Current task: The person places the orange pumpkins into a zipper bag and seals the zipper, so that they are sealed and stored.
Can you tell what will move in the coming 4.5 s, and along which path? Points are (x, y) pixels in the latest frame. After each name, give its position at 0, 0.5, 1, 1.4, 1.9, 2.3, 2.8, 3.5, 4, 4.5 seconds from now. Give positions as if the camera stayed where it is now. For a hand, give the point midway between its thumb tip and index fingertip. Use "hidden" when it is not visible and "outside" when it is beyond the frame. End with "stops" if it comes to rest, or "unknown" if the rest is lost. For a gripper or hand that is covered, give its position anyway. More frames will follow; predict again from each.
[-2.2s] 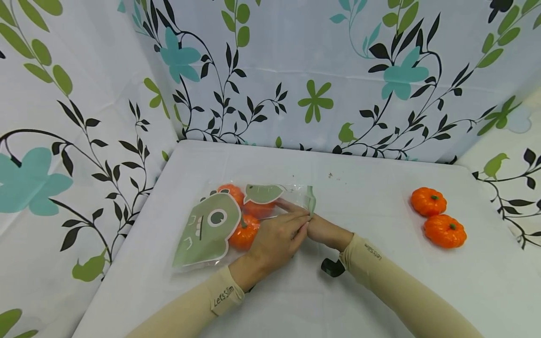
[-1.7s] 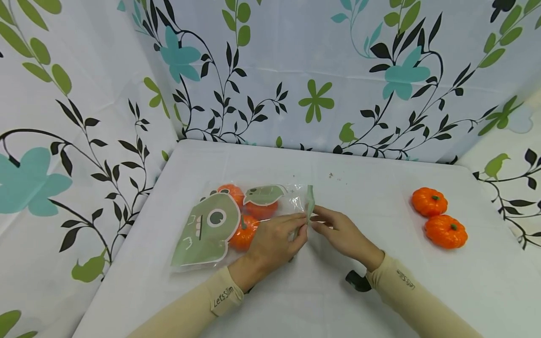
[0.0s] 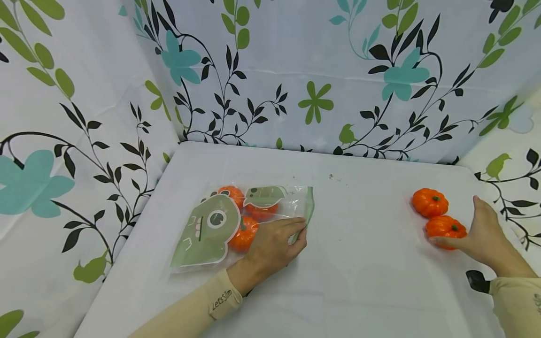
small orange pumpkin: (445, 232) (445, 232) (446, 232) (445, 231) (435, 225) (411, 222) (378, 221) (330, 226) (315, 226) (303, 229)
right hand: (451, 216) (448, 228) (443, 230) (442, 232) (431, 224) (405, 220) (370, 220) (323, 227) (305, 225) (294, 231)

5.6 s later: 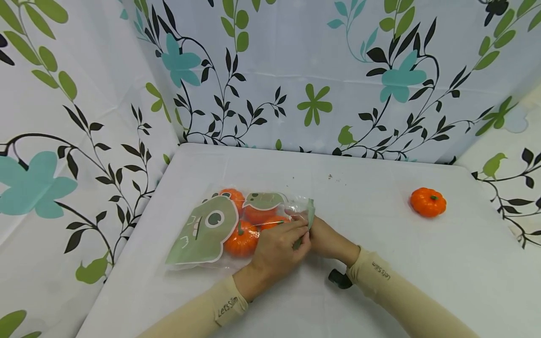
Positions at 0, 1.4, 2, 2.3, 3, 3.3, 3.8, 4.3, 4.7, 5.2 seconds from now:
right hand: (282, 225) (287, 234) (319, 222) (347, 206) (397, 185) (412, 186) (426, 193) (426, 198) stops

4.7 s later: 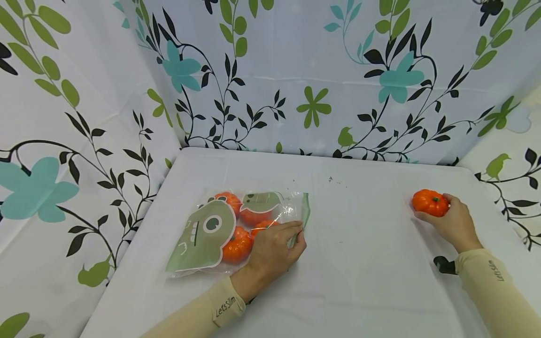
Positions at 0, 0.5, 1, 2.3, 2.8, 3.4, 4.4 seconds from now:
small orange pumpkin: (430, 203) (430, 202) (426, 201) (350, 211) (325, 223) (307, 227) (292, 215)
right hand: (427, 202) (430, 201) (425, 200) (350, 208) (323, 220) (304, 223) (294, 215)

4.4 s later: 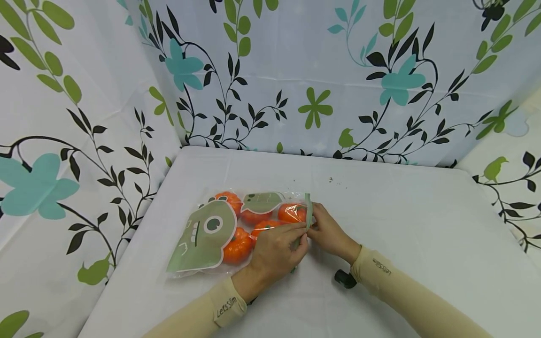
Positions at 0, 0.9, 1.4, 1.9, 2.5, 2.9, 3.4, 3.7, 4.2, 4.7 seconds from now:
small orange pumpkin: (293, 215) (290, 214) (291, 213) (286, 209) (281, 207) stops
left hand: (302, 231) (302, 233) (303, 230) (304, 228) (306, 227) (308, 235) (305, 241) (311, 252) (310, 273) (306, 268)
right hand: (295, 215) (294, 218) (300, 222) (295, 230) (294, 220) (303, 223) (324, 215) (326, 218) (324, 244) (314, 256)

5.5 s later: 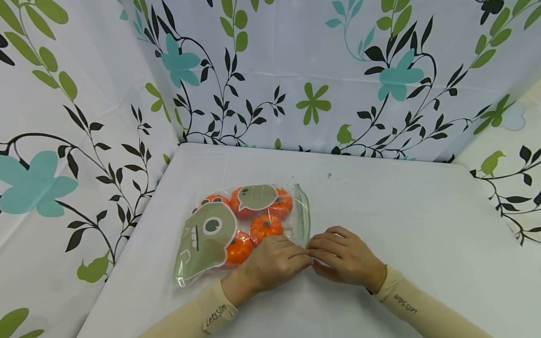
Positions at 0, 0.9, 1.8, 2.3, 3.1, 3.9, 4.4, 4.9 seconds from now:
small orange pumpkin: (278, 202) (278, 202) (278, 202) (278, 202) (278, 202) (278, 202) (289, 208) hidden
small orange pumpkin: (246, 202) (246, 202) (246, 202) (246, 202) (246, 202) (246, 202) (256, 209) hidden
right hand: (304, 255) (303, 251) (301, 239) (300, 231) (300, 217) (300, 200) (308, 192) unknown

